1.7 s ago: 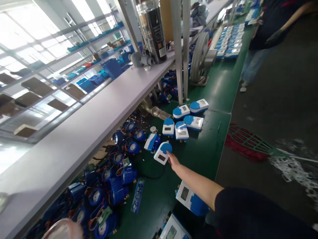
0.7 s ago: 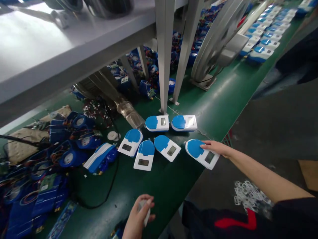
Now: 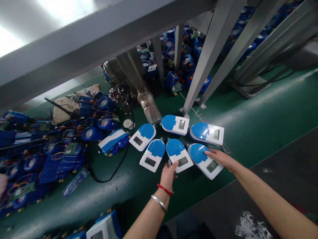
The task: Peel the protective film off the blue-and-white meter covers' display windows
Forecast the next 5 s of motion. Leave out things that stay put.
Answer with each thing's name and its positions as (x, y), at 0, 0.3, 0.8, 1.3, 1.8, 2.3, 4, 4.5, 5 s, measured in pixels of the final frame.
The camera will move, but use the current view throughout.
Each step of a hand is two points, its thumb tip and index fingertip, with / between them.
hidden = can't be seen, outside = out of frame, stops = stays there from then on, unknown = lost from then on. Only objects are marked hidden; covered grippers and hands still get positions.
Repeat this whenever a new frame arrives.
blue-and-white water meter: (114, 142) (114, 142) (114, 142) (114, 142) (114, 144) (114, 152) (166, 180) (165, 183) (165, 187)
stack of white display window covers: (172, 169) (171, 168) (130, 190) (64, 212) outside outside (135, 171) (135, 173) (130, 181)
left hand: (177, 161)/(174, 161) (175, 162)/(172, 160) (135, 186)/(139, 182) (47, 221)/(71, 191) outside outside (140, 163)/(142, 162) (138, 165)/(140, 164) (132, 172)/(136, 168)
right hand: (205, 151)/(204, 152) (201, 154)/(200, 141) (170, 133)/(168, 119) (101, 165)/(99, 153) (91, 154)/(98, 149) (99, 168)/(108, 164) (168, 197)/(171, 182) unknown

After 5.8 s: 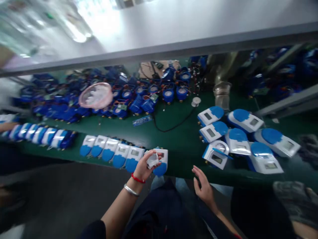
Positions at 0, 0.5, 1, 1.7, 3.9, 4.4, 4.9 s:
blue-and-white water meter: (160, 163) (155, 164) (144, 166) (122, 152) stops
blue-and-white water meter: (133, 159) (133, 159) (133, 159) (114, 151) (111, 151) stops
blue-and-white water meter: (120, 155) (120, 155) (120, 155) (102, 149) stops
blue-and-white water meter: (109, 149) (109, 149) (109, 149) (89, 146) stops
blue-and-white water meter: (98, 146) (98, 146) (98, 146) (78, 145) stops
blue-and-white water meter: (87, 145) (87, 145) (87, 145) (65, 146) (68, 147) stops
stack of white display window covers: (153, 160) (36, 220) hidden hidden hidden hidden (25, 177)
small blue card: hidden hidden hidden hidden (148, 133) (138, 134) (138, 134)
left hand: (153, 153)/(155, 153) (40, 208)/(41, 206) (63, 153)/(65, 150) (61, 146)/(64, 144) unknown
right hand: (194, 180)/(194, 169) (151, 163)/(156, 159) (140, 161)/(143, 161) (120, 144)/(121, 145) (127, 132)/(129, 134) (111, 144)/(114, 140) (110, 140)/(115, 140)

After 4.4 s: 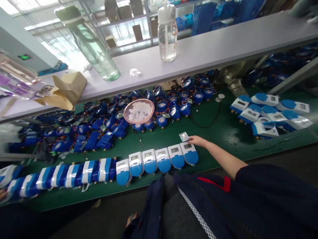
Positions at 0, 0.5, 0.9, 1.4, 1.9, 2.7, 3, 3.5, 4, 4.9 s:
stack of white display window covers: hidden (122, 210) (131, 192) (129, 192) (71, 231) outside outside outside (68, 219) (99, 179)
small blue card: (184, 137) (185, 137) (181, 127) stops
right hand: (188, 144)/(185, 142) (186, 141)/(186, 142) (177, 133)/(179, 129) (136, 182)/(129, 180) (86, 222)/(72, 219) outside/(50, 235) outside/(50, 237) outside (72, 216)/(73, 217) unknown

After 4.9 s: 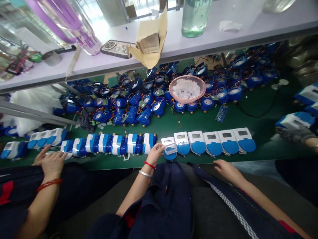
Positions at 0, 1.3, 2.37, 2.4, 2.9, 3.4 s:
stack of white display window covers: (160, 149) (152, 144) hidden hidden hidden (165, 144)
white display window cover: (169, 149) (166, 142) (167, 142) (167, 142) (167, 142) hidden
left hand: (166, 146)/(164, 147) (157, 149)/(161, 140) (157, 149)/(162, 140) (157, 149)/(162, 140) (160, 147)/(162, 140) (146, 133)/(151, 135)

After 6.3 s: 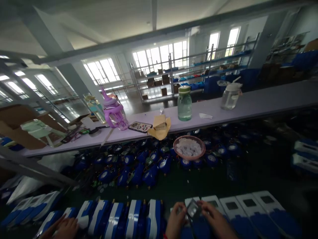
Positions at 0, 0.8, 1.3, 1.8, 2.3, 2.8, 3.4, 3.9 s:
white display window cover: (193, 210) (197, 217) (197, 211) (198, 210) (198, 210) stops
right hand: (202, 218)/(197, 217) (204, 219)/(205, 222) (204, 213)/(205, 216) (204, 213)/(205, 215) (204, 213)/(205, 215) (204, 213)/(205, 216) (202, 212)/(206, 219) (202, 220)/(196, 215)

